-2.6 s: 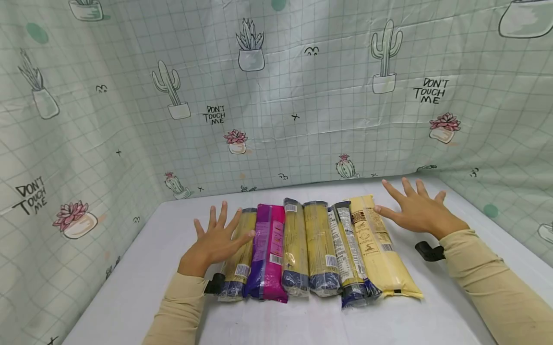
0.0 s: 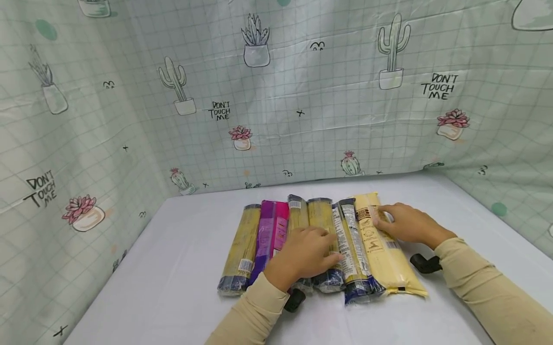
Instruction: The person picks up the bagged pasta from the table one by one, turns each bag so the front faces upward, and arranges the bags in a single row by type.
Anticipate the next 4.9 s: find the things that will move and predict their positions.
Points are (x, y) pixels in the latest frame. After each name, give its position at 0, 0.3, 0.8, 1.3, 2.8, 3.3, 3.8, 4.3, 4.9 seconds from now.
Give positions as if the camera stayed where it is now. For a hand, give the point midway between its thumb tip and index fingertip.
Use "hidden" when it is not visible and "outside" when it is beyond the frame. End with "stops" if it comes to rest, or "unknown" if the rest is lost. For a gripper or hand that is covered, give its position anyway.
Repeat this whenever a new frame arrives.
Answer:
pale yellow pasta bag: (385, 243) (385, 243) (385, 243) (385, 243) (384, 239) (388, 233) (392, 220) (390, 215) (386, 210)
left hand: (341, 247) (350, 246) (356, 244) (369, 244) (376, 253) (379, 251) (382, 249) (389, 242) (380, 231)
right hand: (375, 214) (374, 215) (372, 214) (374, 214) (379, 208) (385, 204) (391, 191) (392, 188) (392, 184)

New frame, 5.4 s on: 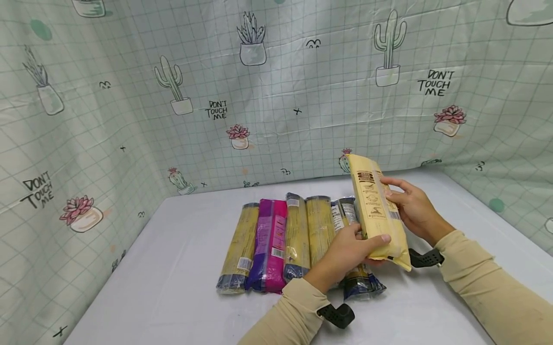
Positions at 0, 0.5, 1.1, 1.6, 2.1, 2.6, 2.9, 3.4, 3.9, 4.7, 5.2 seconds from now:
right hand: (383, 184) (382, 186) (380, 186) (377, 186) (372, 190) (377, 193) (377, 191) (384, 187) (383, 185) (377, 186) (375, 194)

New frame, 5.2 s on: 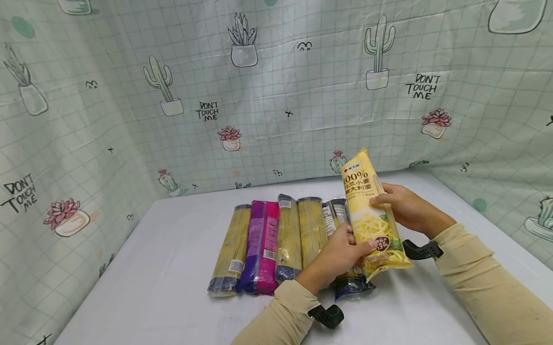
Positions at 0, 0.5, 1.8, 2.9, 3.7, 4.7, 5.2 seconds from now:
pale yellow pasta bag: (372, 213) (372, 218) (379, 213) (383, 215) (381, 216) stops
left hand: (369, 237) (371, 239) (377, 228) (386, 237) (383, 237) (387, 242) (390, 246)
right hand: (365, 195) (366, 200) (378, 197) (386, 199) (385, 202) (391, 196) (393, 194)

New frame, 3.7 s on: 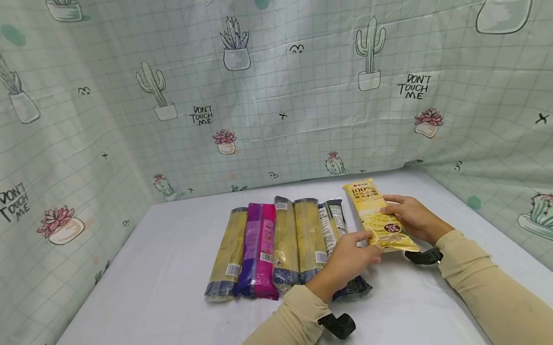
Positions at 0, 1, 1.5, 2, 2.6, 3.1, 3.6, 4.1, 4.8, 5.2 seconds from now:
left hand: (378, 237) (381, 242) (385, 246) (382, 250) (365, 251) (341, 240) (334, 241) (332, 247) (331, 247) unknown
right hand: (380, 202) (386, 196) (388, 194) (390, 191) (373, 199) (358, 203) (350, 206) (342, 208) (341, 213) (335, 223)

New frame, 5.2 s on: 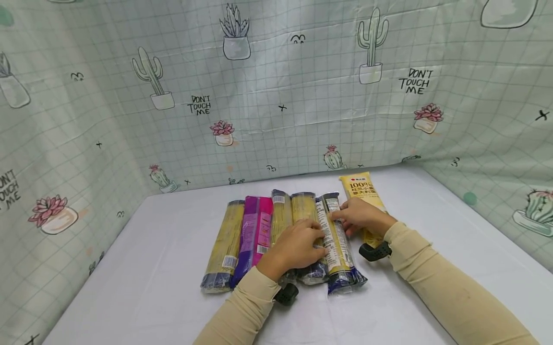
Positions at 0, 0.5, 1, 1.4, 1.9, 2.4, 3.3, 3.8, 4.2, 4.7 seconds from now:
navy and yellow spaghetti bag: (335, 240) (335, 240) (338, 240) (341, 234) (339, 226) (338, 223) (331, 215) (329, 213) (325, 212) (321, 212)
right hand: (333, 218) (332, 217) (333, 214) (338, 202) (339, 194) (338, 192) (336, 182) (336, 183) (337, 184) (338, 190)

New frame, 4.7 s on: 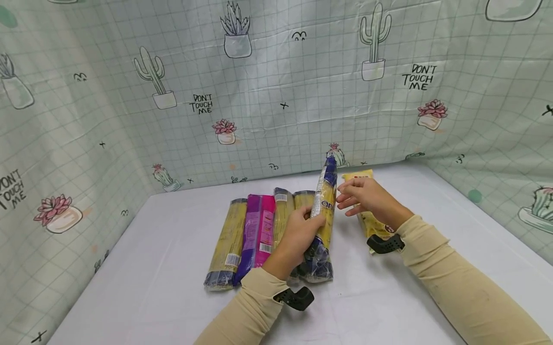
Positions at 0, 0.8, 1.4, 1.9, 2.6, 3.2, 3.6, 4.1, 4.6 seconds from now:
navy and yellow spaghetti bag: (323, 211) (326, 207) (332, 206) (336, 205) (342, 203) (340, 203) (338, 201) (335, 196) (334, 197)
left hand: (325, 213) (328, 207) (331, 205) (338, 211) (343, 232) (344, 233) (343, 230) (342, 223) (343, 221)
right hand: (340, 188) (334, 184) (339, 177) (341, 175) (347, 173) (346, 173) (348, 170) (348, 168) (339, 170)

